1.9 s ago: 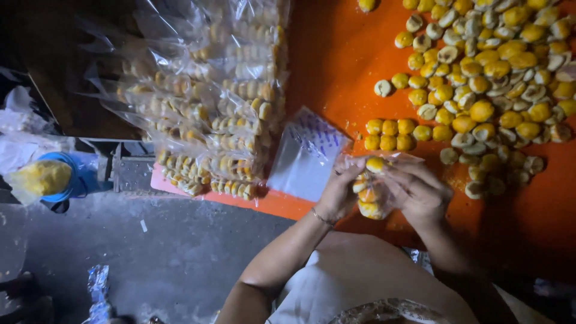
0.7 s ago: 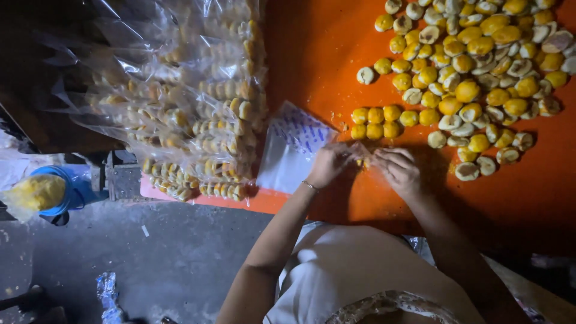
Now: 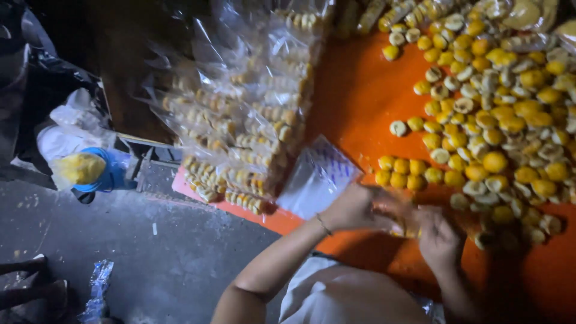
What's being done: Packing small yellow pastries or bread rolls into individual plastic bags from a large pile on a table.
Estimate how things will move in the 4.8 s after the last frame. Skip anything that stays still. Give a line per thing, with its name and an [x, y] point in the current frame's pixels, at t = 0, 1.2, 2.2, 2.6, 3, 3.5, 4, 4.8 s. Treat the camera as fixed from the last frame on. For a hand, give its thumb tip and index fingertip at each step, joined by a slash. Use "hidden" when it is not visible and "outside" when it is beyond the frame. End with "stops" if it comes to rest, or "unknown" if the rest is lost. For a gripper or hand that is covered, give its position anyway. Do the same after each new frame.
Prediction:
clear plastic bag: hidden [322, 183] [399, 226] [395, 261] [360, 223] [360, 223] [377, 245] [377, 269]
left hand: [390, 215]/[389, 197] [325, 203]/[325, 204] [376, 238]/[371, 217] [384, 259]/[390, 254] [339, 208]/[353, 209] [337, 211]/[349, 214] [350, 234]/[360, 233] [351, 256]/[360, 251]
right hand: [425, 212]/[420, 212] [330, 208]/[329, 191] [429, 219]/[455, 207] [396, 219]/[392, 224] [434, 193]/[433, 175] [426, 185]/[435, 173] [420, 198]/[424, 185] [420, 190]/[417, 179]

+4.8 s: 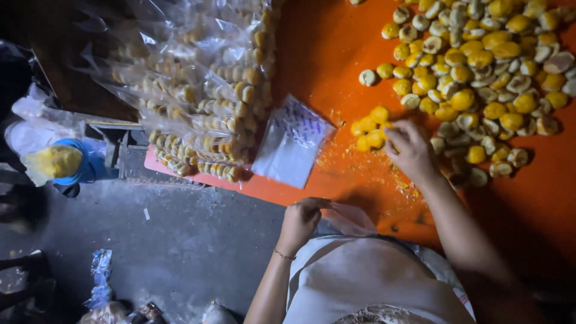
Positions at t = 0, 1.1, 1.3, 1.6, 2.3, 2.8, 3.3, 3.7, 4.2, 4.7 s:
clear plastic bag: [347, 219] [325, 184] [330, 186] [337, 199] [359, 228] [354, 233] [343, 215] [329, 194] [349, 165] [365, 192]
stack of yellow pastries: [373, 131] [374, 135] [366, 138] [377, 136] [378, 147] [407, 147] [390, 152] [371, 80] [348, 114] hidden
left hand: [320, 210]/[329, 204] [306, 173]/[314, 172] [309, 175]/[318, 173] [314, 189]/[321, 186] [334, 220]/[342, 215] [330, 226]/[337, 221] [320, 207]/[328, 204] [309, 189]/[320, 183] [334, 158]/[343, 149] [346, 172]/[354, 160]
right hand: [389, 139]/[384, 128] [382, 133]/[394, 114] [355, 150]/[374, 128] [373, 139]/[382, 125] [385, 156]/[383, 142] [398, 148]/[412, 135] [384, 160]/[392, 147] [362, 89]/[376, 71] [344, 129]/[353, 94] [381, 205]/[379, 192]

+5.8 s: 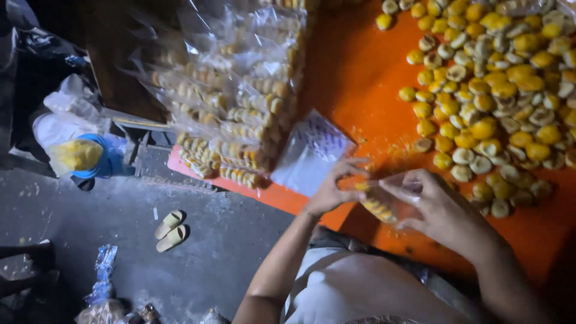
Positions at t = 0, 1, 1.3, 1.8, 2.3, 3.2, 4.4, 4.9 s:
clear plastic bag: [383, 200] [279, 18] stops
clear plastic bag: hidden hidden hidden [327, 165] [416, 241] [364, 212] [392, 201] [423, 235]
stack of yellow pastries: [376, 203] [281, 18] stops
stack of yellow pastries: hidden hidden hidden hidden hidden [467, 183] [390, 183] [410, 237]
left hand: [366, 196]/[367, 177] [394, 169]/[396, 152] [384, 172]/[418, 214] [331, 187]/[330, 185] [380, 223]/[384, 238] [340, 198]/[357, 197] [386, 179]/[396, 167] [401, 216]/[411, 198]
right hand: [399, 228]/[382, 183] [359, 203]/[356, 172] [335, 221]/[318, 197] [362, 230]/[363, 196] [438, 217]/[438, 220] [455, 184]/[472, 176] [389, 191]/[388, 173] [411, 258]/[406, 218]

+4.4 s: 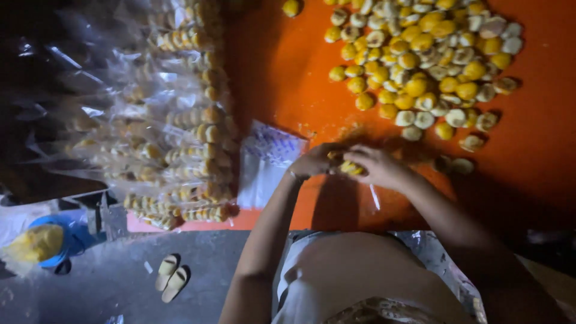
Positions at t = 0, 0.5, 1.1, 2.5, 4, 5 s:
clear plastic bag: [358, 184] [394, 214] [380, 202] [175, 60] stops
clear plastic bag: hidden hidden hidden [272, 168] [367, 225] [366, 180]
stack of yellow pastries: [351, 167] [383, 219] [370, 208] [179, 60] stops
left hand: [346, 165]/[352, 149] [368, 202]/[373, 180] [360, 182]/[368, 171] [285, 205]/[280, 202] [334, 224]/[345, 208] [355, 174]/[358, 173]
right hand: [354, 174]/[346, 157] [390, 240]/[374, 203] [381, 184]/[379, 182] [300, 204]/[292, 187] [402, 138]/[410, 125] [389, 143]/[420, 118]

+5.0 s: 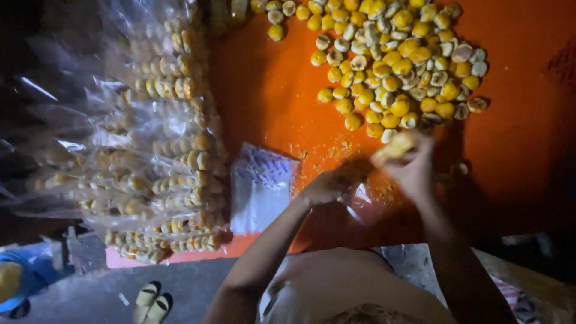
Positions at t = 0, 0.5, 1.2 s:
clear plastic bag: [360, 198] [375, 191] [397, 213]
stack of yellow pastries: [393, 150] [388, 180] [380, 227]
single browned yellow pastry: [460, 170] [460, 170] [468, 179]
left hand: [349, 193]/[351, 191] [391, 221]/[386, 220] [372, 196]/[382, 206]
right hand: [379, 160]/[407, 136] [356, 210]/[354, 189] [454, 178]/[461, 174]

